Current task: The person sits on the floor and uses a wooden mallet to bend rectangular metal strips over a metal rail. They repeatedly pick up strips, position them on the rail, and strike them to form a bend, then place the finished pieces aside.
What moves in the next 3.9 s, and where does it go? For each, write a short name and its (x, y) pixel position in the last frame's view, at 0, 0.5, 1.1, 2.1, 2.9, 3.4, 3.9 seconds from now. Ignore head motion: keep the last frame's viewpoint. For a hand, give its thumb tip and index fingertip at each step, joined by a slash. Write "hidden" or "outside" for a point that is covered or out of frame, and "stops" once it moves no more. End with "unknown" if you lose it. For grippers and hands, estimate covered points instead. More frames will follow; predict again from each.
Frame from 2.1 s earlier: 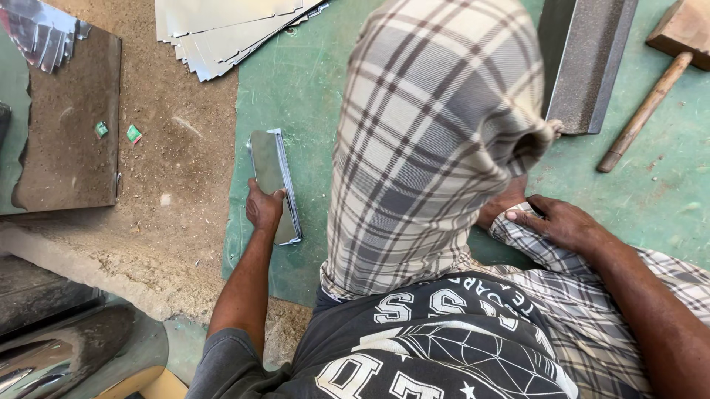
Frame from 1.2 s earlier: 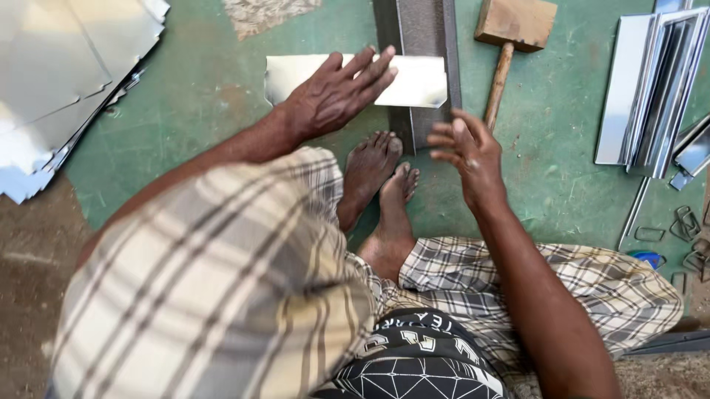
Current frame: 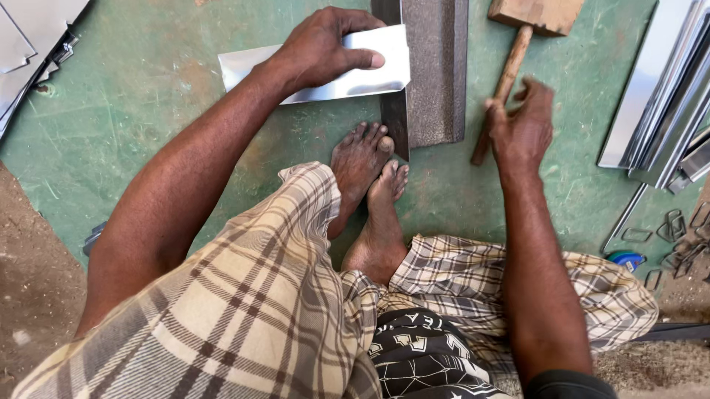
shiny rectangular metal strip: (316, 75) (313, 72) (316, 72) (315, 74) (317, 74) (468, 16) (320, 77)
wooden mallet: (526, 31) (625, 69) (698, 148) (543, 85) (532, 88) stops
left hand: (379, 66)/(377, 28) (375, 61)/(372, 21) (374, 64)/(374, 23) (373, 61)/(373, 18) (376, 65)/(374, 26) (229, 2)/outside (253, 98)/(250, 87)
right hand: (484, 103)/(515, 84) (555, 179)/(530, 176) (552, 206)/(514, 193) (499, 157)/(466, 177) (506, 146)/(479, 168) (482, 128)/(486, 109) (423, 67)/(423, 59)

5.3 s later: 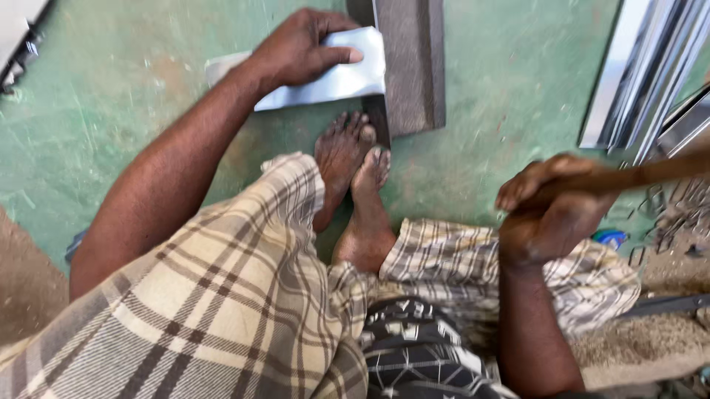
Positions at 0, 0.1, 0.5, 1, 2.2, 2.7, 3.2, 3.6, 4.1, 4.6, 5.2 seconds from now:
shiny rectangular metal strip: (302, 84) (302, 84) (302, 83) (300, 85) (303, 85) (271, 96) (267, 33) (358, 11) (345, 14) (346, 10) (352, 13)
wooden mallet: (677, 168) (688, 181) (681, 128) (451, 78) (444, 89) (445, 84) (454, 79) (433, 73) (473, 66) (442, 73) (652, 238)
left hand: (359, 61)/(360, 38) (358, 61)/(360, 38) (359, 63)/(361, 40) (359, 65)/(359, 41) (322, 80)/(304, 65) (233, 115)/(228, 99) (255, 12)/(258, 13) (349, 21)/(351, 12) (358, 46)/(340, 12) (356, 44)/(345, 15) (361, 46)/(351, 22)
right hand: (545, 190)/(515, 175) (513, 185)/(486, 175) (518, 181)/(481, 174) (463, 143)/(439, 170) (451, 152)/(435, 181) (452, 147)/(428, 179) (457, 145)/(432, 173) (438, 149)/(423, 173) (447, 150)/(432, 171) (437, 153)/(426, 176) (549, 228)/(519, 189)

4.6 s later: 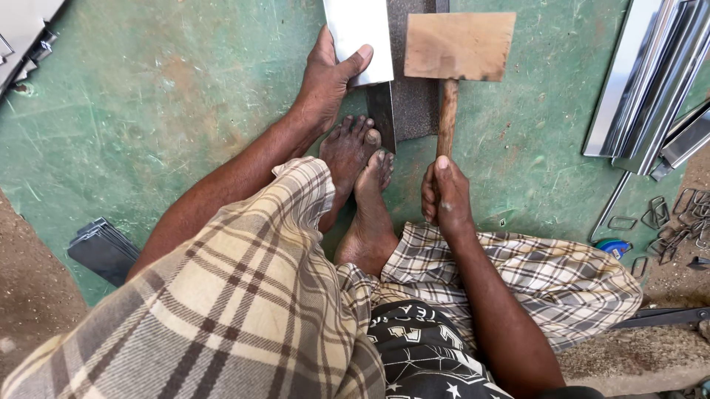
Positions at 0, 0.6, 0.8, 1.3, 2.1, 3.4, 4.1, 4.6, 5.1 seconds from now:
shiny rectangular metal strip: (357, 18) (363, 20) (362, 20) (364, 21) outside (367, 34) stops
wooden mallet: (450, 81) (660, 246) (503, 85) (545, 95) (444, 43) outside outside (441, 93) (472, 85)
left hand: (367, 51)/(355, 23) (371, 53)/(362, 30) (373, 53)/(362, 27) (374, 51)/(366, 24) (388, 38)/(379, 3) outside outside outside outside
right hand: (444, 159)/(432, 181) (554, 235)/(525, 196) (479, 167)/(465, 176) (479, 159)/(446, 183) (444, 121)/(453, 137) (484, 80)/(464, 82) (459, 89)/(448, 117) (460, 167)/(444, 185) (465, 156)/(443, 179)

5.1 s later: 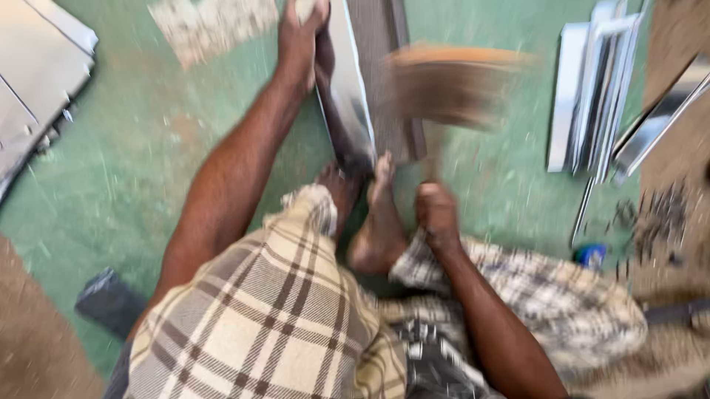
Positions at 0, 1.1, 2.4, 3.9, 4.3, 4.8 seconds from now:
shiny rectangular metal strip: (343, 82) (342, 84) (341, 80) (346, 66) (342, 73) (347, 73)
wooden mallet: (442, 120) outside (486, 107) (442, 71) (552, 29) outside
left hand: outside outside (366, 170)/(337, 96) (366, 163)/(339, 76) (366, 169)/(338, 88) (368, 166)/(337, 87)
right hand: (445, 182)/(428, 205) (457, 80)/(432, 111) (472, 182)/(440, 209) (448, 141)/(425, 168) (447, 102)/(420, 123) (446, 80)/(424, 113)

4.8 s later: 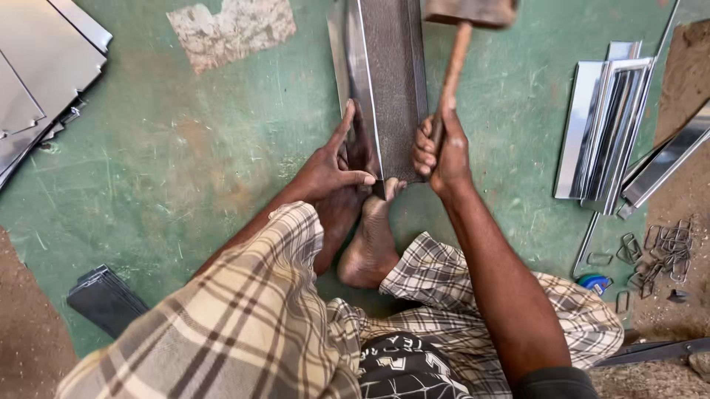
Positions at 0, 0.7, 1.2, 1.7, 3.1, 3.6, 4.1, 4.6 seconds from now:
shiny rectangular metal strip: (356, 89) (351, 85) (354, 77) (356, 74) (359, 91) stops
wooden mallet: (466, 24) (474, 145) (527, 201) (450, 146) (424, 20) (561, 136) (504, 133) (446, 50)
left hand: (371, 179)/(346, 101) (359, 136)/(358, 119) (362, 131)/(362, 116) (367, 124)/(366, 111) (349, 11)/(352, 5) stops
right hand: (451, 102)/(428, 131) (460, 222)/(436, 238) (465, 246)/(453, 244) (440, 210)/(433, 224) (434, 127)/(422, 146) (465, 203)/(445, 201) (457, 218)/(438, 228) (441, 141)/(423, 167)

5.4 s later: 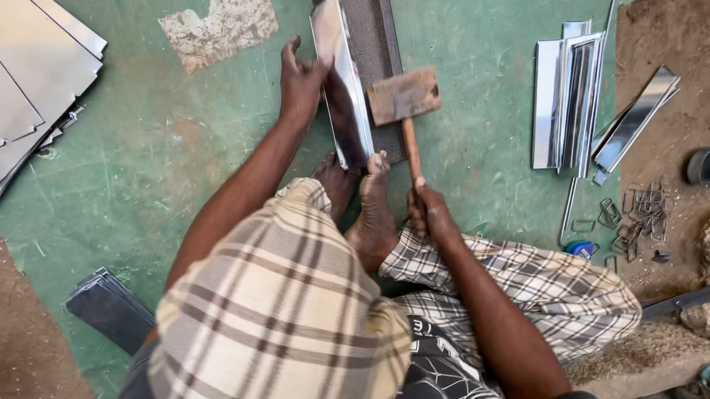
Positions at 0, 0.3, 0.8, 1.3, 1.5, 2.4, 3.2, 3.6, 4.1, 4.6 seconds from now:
shiny rectangular metal strip: (342, 84) (341, 78) (339, 68) (343, 72) (342, 73) (338, 73) (332, 63) (340, 40) (382, 84) (362, 127)
wooden mallet: (406, 117) (438, 100) (409, 148) (546, 98) (458, 35) outside (450, 113) (467, 122) stops
left hand: (333, 57)/(304, 31) (360, 150)/(331, 77) (361, 132)/(328, 58) (355, 137)/(324, 75) (354, 140)/(322, 79) (355, 149)/(322, 84) (348, 126)/(312, 68) (366, 55)/(348, 47) (363, 83)/(416, 113) (372, 134)/(335, 79)
right hand: (423, 170)/(415, 195) (441, 171)/(425, 193) (446, 200)/(426, 216) (446, 167)/(428, 182) (439, 136)/(422, 153) (401, 73)/(398, 96) (431, 177)/(419, 194) (390, 206)/(403, 201) (411, 195)/(375, 175) (381, 165)/(366, 148)

